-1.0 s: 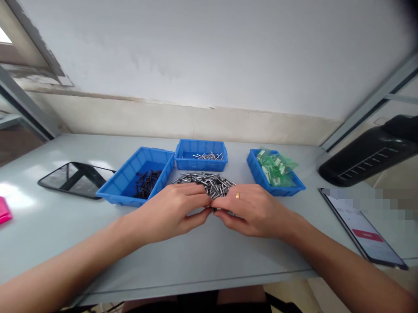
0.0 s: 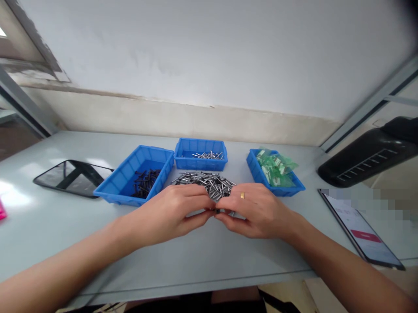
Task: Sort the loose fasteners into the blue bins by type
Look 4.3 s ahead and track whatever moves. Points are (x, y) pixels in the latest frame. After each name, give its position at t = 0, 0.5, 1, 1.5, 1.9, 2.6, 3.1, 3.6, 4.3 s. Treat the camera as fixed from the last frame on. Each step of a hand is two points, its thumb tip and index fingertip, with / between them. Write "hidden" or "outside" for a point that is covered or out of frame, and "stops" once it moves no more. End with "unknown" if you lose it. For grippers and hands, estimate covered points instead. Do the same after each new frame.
left hand: (209, 214)/(208, 220) (209, 211)/(207, 216) (208, 201)/(213, 200) (206, 203)/(211, 200) (206, 201)/(208, 199) (208, 209)/(210, 211) (208, 205)/(214, 202) stops
right hand: (220, 217)/(220, 213) (220, 212)/(218, 208) (221, 203)/(220, 201) (220, 204)/(220, 204) (222, 201)/(220, 199) (222, 210)/(217, 206) (222, 210)/(221, 204) (222, 202)/(220, 198) (220, 203)/(221, 204)

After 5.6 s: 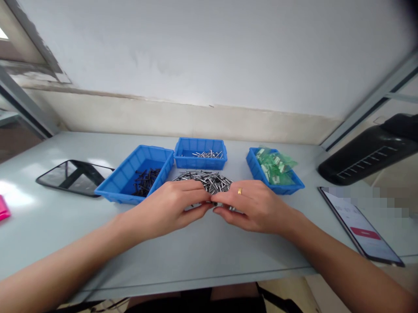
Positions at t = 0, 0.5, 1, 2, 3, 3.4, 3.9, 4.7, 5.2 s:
left hand: (207, 207)/(205, 212) (208, 204)/(208, 208) (207, 205)/(209, 205) (206, 204)/(214, 199) (205, 194)/(206, 194) (205, 195)/(205, 195) (206, 199)/(210, 195) (205, 198)/(205, 197) (210, 206)/(207, 211)
right hand: (219, 210)/(215, 203) (221, 206)/(216, 201) (221, 205)/(217, 198) (215, 205)/(218, 204) (220, 197)/(215, 189) (219, 197)/(214, 192) (219, 196)/(218, 198) (221, 198)/(217, 196) (221, 205)/(216, 201)

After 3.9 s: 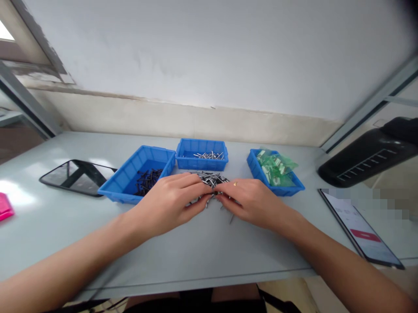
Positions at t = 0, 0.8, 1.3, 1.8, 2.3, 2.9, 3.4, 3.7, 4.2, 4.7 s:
left hand: (207, 199)/(212, 195) (207, 198)/(207, 197) (211, 206)/(208, 211) (187, 171)/(182, 169) (186, 179)/(184, 177) (201, 209)/(209, 208) (198, 207)/(204, 209) (202, 206)/(207, 210) (210, 207)/(219, 207) (206, 195)/(209, 194)
right hand: (220, 197)/(219, 198) (222, 198)/(218, 197) (222, 206)/(217, 201) (224, 193)/(217, 186) (221, 197)/(217, 193) (221, 200)/(216, 195) (220, 202)/(215, 198) (220, 202)/(215, 197) (215, 209)/(210, 200) (223, 195)/(220, 192)

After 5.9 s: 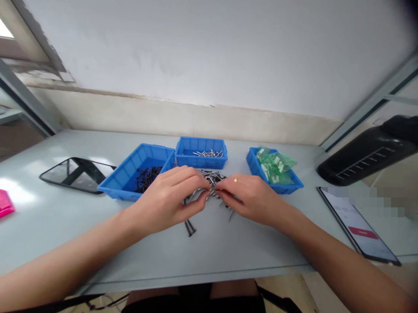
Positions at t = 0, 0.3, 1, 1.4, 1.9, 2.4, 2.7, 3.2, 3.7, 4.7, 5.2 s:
bunch of silver screws: hidden hidden hidden hidden hidden hidden hidden hidden (213, 199) (222, 197) (227, 196)
left hand: (204, 195)/(208, 193) (210, 205)/(214, 201) (207, 200)/(209, 196) (206, 199)/(205, 197) (208, 199)/(208, 197) (208, 197)/(210, 200) (209, 201)/(210, 200) (208, 202)/(212, 197) (208, 207)/(214, 199) (212, 212)/(208, 216) (211, 195)/(216, 192)
right hand: (220, 193)/(217, 193) (217, 200)/(219, 203) (217, 199)/(217, 200) (220, 197)/(217, 198) (221, 198)/(215, 196) (221, 200)/(215, 199) (220, 200)/(215, 197) (217, 199)/(220, 203) (216, 204)/(221, 210) (219, 209)/(215, 213) (219, 200)/(215, 196)

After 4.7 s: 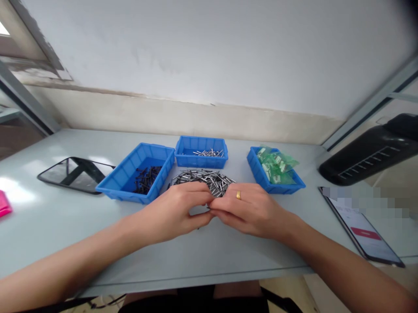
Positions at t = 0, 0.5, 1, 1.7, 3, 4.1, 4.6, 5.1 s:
left hand: (212, 213)/(208, 217) (212, 195)/(217, 192) (212, 197)/(217, 196) (210, 200)/(218, 196) (208, 196)/(213, 194) (211, 200)/(215, 200) (205, 193)/(210, 192) (207, 194)/(212, 192)
right hand: (220, 209)/(216, 213) (220, 200)/(216, 196) (222, 197)/(220, 196) (217, 201)/(213, 197) (219, 197)/(218, 199) (224, 200)/(219, 198) (223, 195)/(219, 193) (221, 196)/(218, 196)

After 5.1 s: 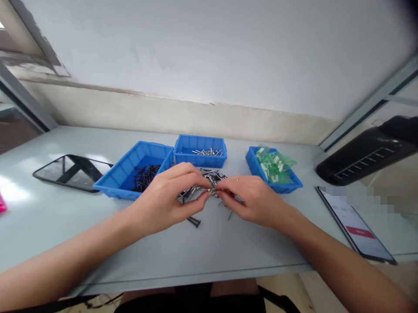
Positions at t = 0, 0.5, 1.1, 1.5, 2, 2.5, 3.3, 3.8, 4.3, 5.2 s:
black screw: (193, 223) (193, 223) (193, 223) (193, 223) (193, 223) (193, 223) (193, 223) (193, 223) (198, 212) hidden
black screw: (195, 220) (195, 220) (195, 220) (195, 220) (195, 220) (195, 220) (195, 220) (195, 220) (196, 211) hidden
bunch of silver screws: (230, 196) (226, 199) (230, 194) (220, 195) (231, 192) (224, 191) hidden hidden hidden hidden
left hand: (206, 193)/(211, 190) (210, 200)/(214, 197) (207, 195)/(210, 193) (209, 198)/(213, 196) (204, 191)/(209, 189) (204, 190)/(207, 189) (205, 210)/(205, 209) (188, 228)/(193, 222) (193, 209)/(192, 213) (205, 196)/(206, 192)
right hand: (220, 194)/(216, 194) (225, 201)/(219, 199) (227, 192)/(223, 192) (218, 197)/(217, 199) (225, 191)/(221, 191) (222, 196)/(214, 189) (223, 179)/(217, 165) (223, 178)/(215, 160) (219, 193)/(209, 188) (217, 197)/(212, 191)

